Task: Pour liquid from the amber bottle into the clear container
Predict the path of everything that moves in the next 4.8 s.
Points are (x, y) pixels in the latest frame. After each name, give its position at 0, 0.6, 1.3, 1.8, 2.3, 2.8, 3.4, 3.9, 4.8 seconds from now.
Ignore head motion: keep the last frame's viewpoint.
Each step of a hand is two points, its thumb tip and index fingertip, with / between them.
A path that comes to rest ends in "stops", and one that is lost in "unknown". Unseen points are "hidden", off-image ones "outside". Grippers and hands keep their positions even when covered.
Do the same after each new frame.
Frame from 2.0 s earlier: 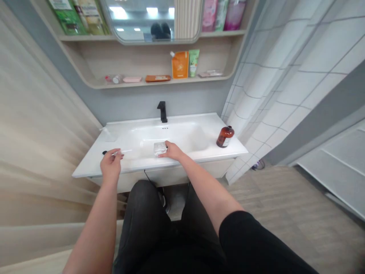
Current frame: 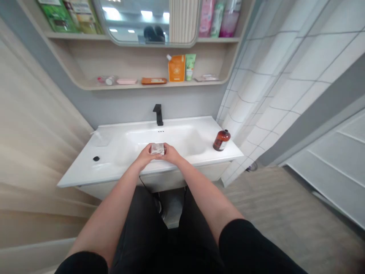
amber bottle: (221, 140) (221, 140) (223, 140) (187, 139) (162, 147) (160, 149) stops
clear square container: (157, 149) (143, 145) stops
left hand: (162, 156)/(157, 147) (151, 149)/(143, 144) (150, 151)/(140, 143) (151, 151)/(143, 142) (149, 151)/(142, 141) (151, 152)/(144, 140) (151, 151)/(142, 141) stops
right hand: (155, 158)/(158, 149) (162, 147)/(162, 145) (215, 142)/(228, 135) (182, 142)/(188, 135) (159, 153)/(161, 142) (159, 157)/(159, 145) stops

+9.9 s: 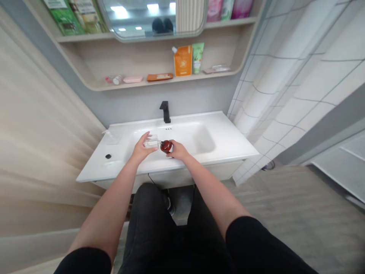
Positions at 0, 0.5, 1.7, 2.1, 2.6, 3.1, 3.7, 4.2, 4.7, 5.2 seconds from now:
amber bottle: (167, 147) (166, 147) (169, 144) (169, 144) (169, 143) (170, 142) stops
clear square container: (151, 142) (151, 141) (155, 136) (156, 135) (157, 133) (159, 131) (162, 128) (164, 128) (166, 127) (169, 126)
left hand: (158, 149)/(150, 132) (158, 147)/(151, 131) (161, 142)/(156, 124) (161, 142)/(157, 124) (161, 141)/(159, 122) (162, 140)/(162, 120) (164, 138)/(167, 118) (164, 137)/(169, 117) (164, 135)/(173, 118) (166, 134)/(177, 117)
right hand: (167, 156)/(167, 143) (167, 156)/(167, 143) (167, 152)/(170, 139) (167, 152)/(170, 139) (167, 151)/(171, 138) (167, 150)/(171, 137) stops

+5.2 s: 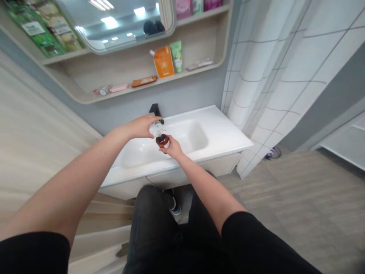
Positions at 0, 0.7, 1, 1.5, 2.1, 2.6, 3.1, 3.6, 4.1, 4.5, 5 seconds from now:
amber bottle: (163, 142) (163, 142) (163, 142) (163, 142) (170, 139) (217, 125) (220, 125) stops
clear square container: (156, 129) (158, 129) (158, 129) (145, 133) (139, 151) (141, 150) (143, 150) (146, 150) (165, 146) stops
left hand: (154, 137)/(164, 119) (154, 137)/(165, 120) (155, 137)/(165, 120) (153, 140)/(145, 127) (145, 152)/(138, 148) (146, 153)/(140, 149) (147, 152)/(142, 148) (148, 154)/(146, 148) (145, 151)/(147, 148) (121, 160)/(121, 155) (111, 171)/(110, 168)
right hand: (159, 150)/(163, 136) (159, 150)/(164, 136) (159, 150)/(164, 136) (159, 150)/(163, 137) (165, 144)/(172, 134) (210, 127)/(219, 123) (221, 126)/(230, 120) (156, 161)/(155, 144) (163, 154)/(165, 142) (166, 153)/(170, 142) (166, 154)/(169, 143)

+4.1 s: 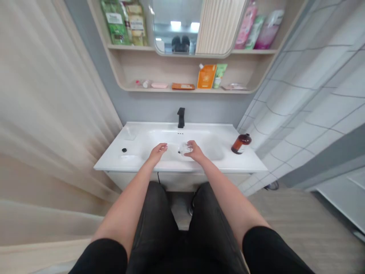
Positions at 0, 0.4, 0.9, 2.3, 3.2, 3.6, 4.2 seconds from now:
white pump top: hidden hidden (127, 154) (177, 149) (179, 149) (179, 151) (179, 152)
left hand: (167, 147)/(168, 145) (145, 149)/(144, 145) (129, 157)/(128, 154) (180, 153)/(179, 147) (178, 150)/(178, 147) (179, 154)/(180, 150) (179, 154)/(180, 151)

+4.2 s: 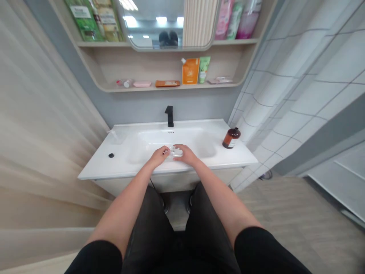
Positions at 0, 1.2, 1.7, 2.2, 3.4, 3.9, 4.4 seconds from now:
amber bottle: (231, 138) (231, 138) (231, 138) (231, 138) (231, 138) (185, 147) (171, 153)
clear square container: (177, 152) (154, 143) (103, 144) (109, 146) stops
white pump top: (168, 152) (151, 145) (98, 141) (103, 141) stops
small black cap: (111, 155) (111, 155) (111, 155) (111, 155) hidden hidden (162, 141)
left hand: (169, 154)/(170, 151) (157, 146)/(152, 142) (110, 147)/(99, 146) unknown
right hand: (174, 159)/(173, 146) (174, 155)/(175, 142) (176, 152)/(176, 146) (176, 151)/(176, 147) (224, 138)/(233, 136) (180, 151)/(185, 141) (166, 156)/(168, 145)

